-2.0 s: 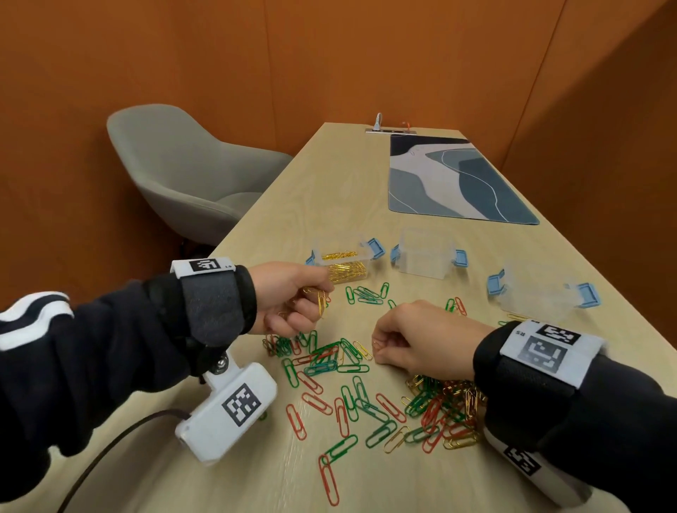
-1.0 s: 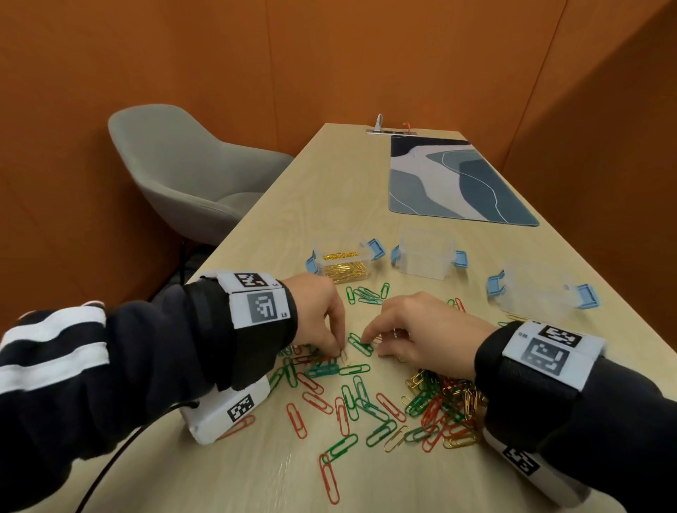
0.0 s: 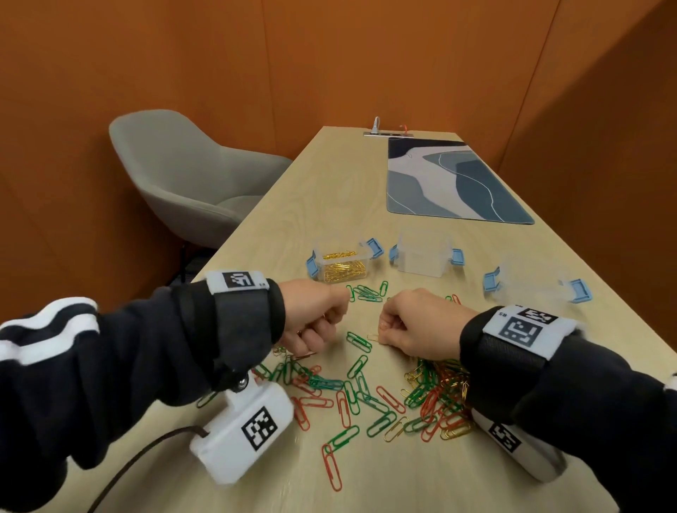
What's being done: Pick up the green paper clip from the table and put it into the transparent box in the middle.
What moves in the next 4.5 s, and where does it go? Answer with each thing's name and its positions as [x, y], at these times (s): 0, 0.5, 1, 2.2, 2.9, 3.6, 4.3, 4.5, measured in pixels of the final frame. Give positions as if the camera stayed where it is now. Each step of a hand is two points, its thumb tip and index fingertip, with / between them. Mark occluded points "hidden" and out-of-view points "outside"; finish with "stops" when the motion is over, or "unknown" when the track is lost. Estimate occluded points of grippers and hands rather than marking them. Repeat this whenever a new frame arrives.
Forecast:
gold paper clip: [376, 340] [366, 320] hidden hidden hidden hidden hidden hidden
left hand: [342, 316]/[329, 315] [379, 321]/[390, 334] [361, 197]/[366, 205] [423, 345]/[430, 332] [438, 379]/[448, 350] [422, 342]/[425, 345] [457, 382]/[451, 359] [458, 386]/[457, 363]
right hand: [376, 332]/[384, 339] [368, 315]/[374, 317] [442, 329]/[438, 330] [464, 377]/[452, 360] [453, 391]/[441, 355] [470, 334]/[477, 346] [457, 390]/[449, 368] [457, 388]/[450, 361]

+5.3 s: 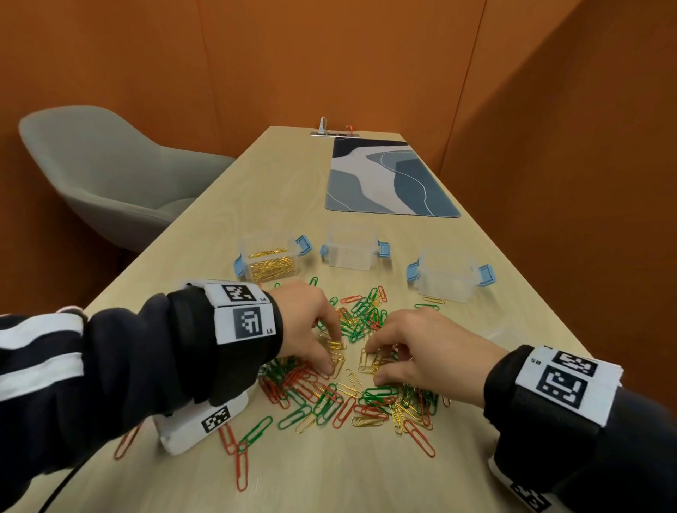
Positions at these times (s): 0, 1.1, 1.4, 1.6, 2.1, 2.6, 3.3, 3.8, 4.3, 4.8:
bunch of gold paper clips: [345, 365] [345, 365] [347, 371] [346, 373] [307, 312] hidden hidden hidden hidden [273, 332]
left hand: [343, 369]/[348, 338] [359, 379]/[343, 347] [355, 377]/[340, 353] [349, 375]/[327, 365] [323, 304]/[317, 320] [358, 334]/[339, 357] [340, 333]/[328, 340] [323, 324]/[325, 341] [324, 358]/[316, 361] [314, 314]/[292, 324]
right hand: [362, 375]/[353, 346] [352, 375]/[349, 349] [344, 375]/[342, 355] [356, 370]/[351, 371] [352, 341]/[349, 340] [359, 354]/[359, 353] [372, 378]/[370, 384] [357, 382]/[339, 377] [358, 380]/[358, 378] [357, 387]/[366, 393]

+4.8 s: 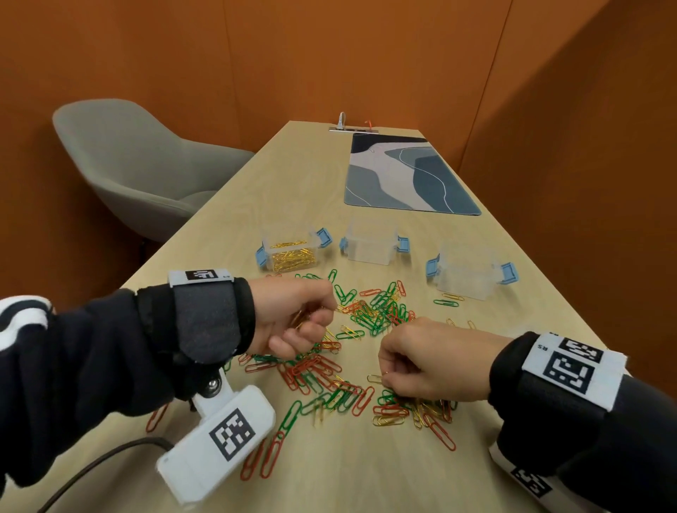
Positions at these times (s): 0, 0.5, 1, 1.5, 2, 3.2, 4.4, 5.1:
bunch of gold paper clips: [300, 316] [319, 362] [294, 357] [260, 350] hidden hidden hidden [301, 366]
gold paper clip: hidden hidden hidden [223, 430] [229, 436] [270, 388] [249, 432] hidden
left hand: [336, 304]/[316, 311] [338, 349]/[361, 370] [345, 384]/[328, 397] [324, 344]/[282, 359] [222, 457]/[237, 434] [273, 383]/[265, 379] [253, 438]/[257, 416] [338, 334]/[327, 353]
right hand: [376, 377]/[385, 383] [354, 337]/[360, 337] [348, 482]/[337, 458] outside [360, 379]/[333, 382] [333, 413]/[337, 419] [327, 382]/[331, 386] [303, 348]/[304, 344]

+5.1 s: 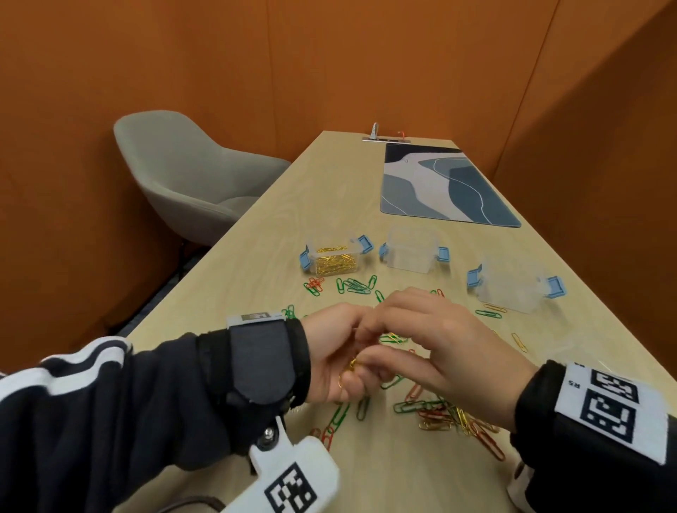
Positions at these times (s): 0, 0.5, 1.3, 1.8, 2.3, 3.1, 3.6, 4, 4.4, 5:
left hand: [388, 336]/[380, 353] [338, 223]/[325, 221] [359, 336]/[362, 327] [375, 343]/[377, 323] [369, 337]/[380, 320] [348, 302]/[358, 313] [334, 352]/[331, 338] [340, 339]/[332, 336] [341, 359]/[335, 342] [353, 345]/[352, 333]
right hand: [363, 346]/[359, 343] [391, 339]/[380, 336] [406, 335]/[399, 342] [415, 323]/[406, 328] [387, 329]/[375, 326] [382, 336]/[370, 331] [375, 349]/[369, 340] [364, 348]/[370, 349] [371, 347]/[377, 348] [356, 352]/[355, 339]

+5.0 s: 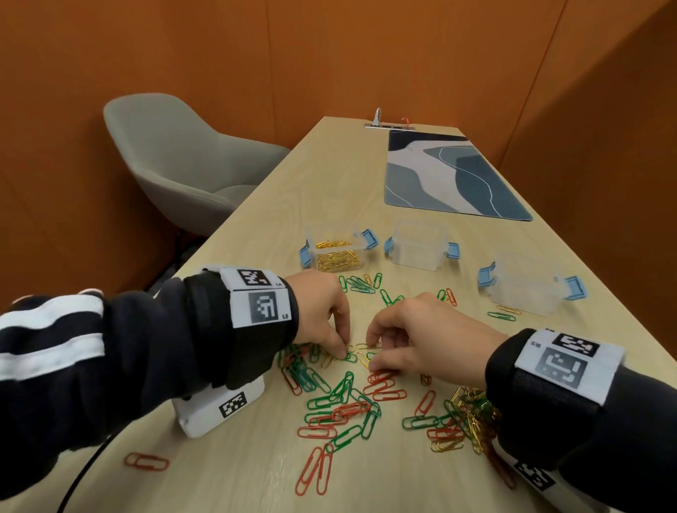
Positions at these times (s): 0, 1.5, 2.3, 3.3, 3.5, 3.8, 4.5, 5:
gold paper clip: hidden [372, 345] [372, 350] [378, 332] [373, 311] hidden hidden hidden
left hand: [356, 352]/[355, 337] [324, 311]/[308, 308] [346, 346]/[337, 338] [341, 354]/[334, 346] [341, 313]/[334, 321] [372, 304]/[374, 309] [369, 229]/[361, 233] [364, 281]/[369, 285]
right hand: [360, 360]/[359, 344] [368, 340]/[357, 327] [376, 343]/[380, 352] [385, 329]/[375, 331] [380, 316]/[375, 317] [355, 317]/[355, 315] [441, 352]/[458, 347] [443, 336]/[431, 339]

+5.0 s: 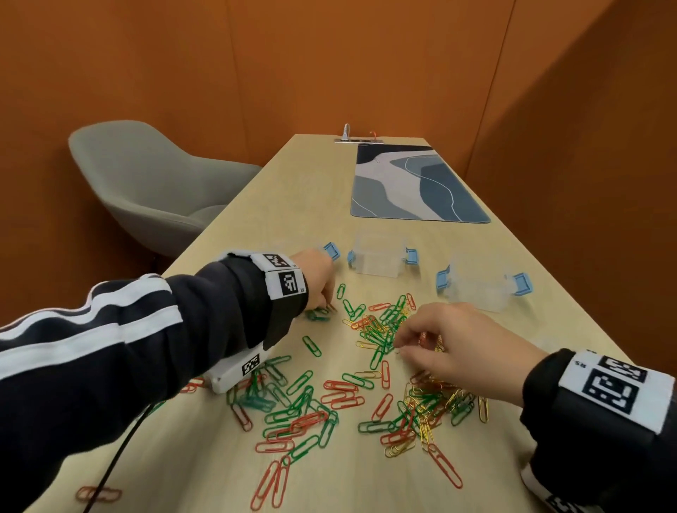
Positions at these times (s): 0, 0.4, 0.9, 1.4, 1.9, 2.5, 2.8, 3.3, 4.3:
left hand: [326, 294]/[332, 297] [332, 318]/[334, 315] [342, 308]/[343, 310] [397, 337]/[400, 350] [425, 397]/[420, 377] [434, 420]/[436, 399] [445, 437]/[447, 414] [398, 342]/[381, 360] [420, 458]/[432, 436]
right hand: [396, 341]/[386, 344] [384, 334]/[360, 329] [399, 342]/[372, 351] [431, 417]/[424, 378] [433, 366]/[433, 373] [432, 400]/[423, 380] [434, 412]/[425, 394] [430, 381]/[432, 377] [430, 366]/[430, 370]

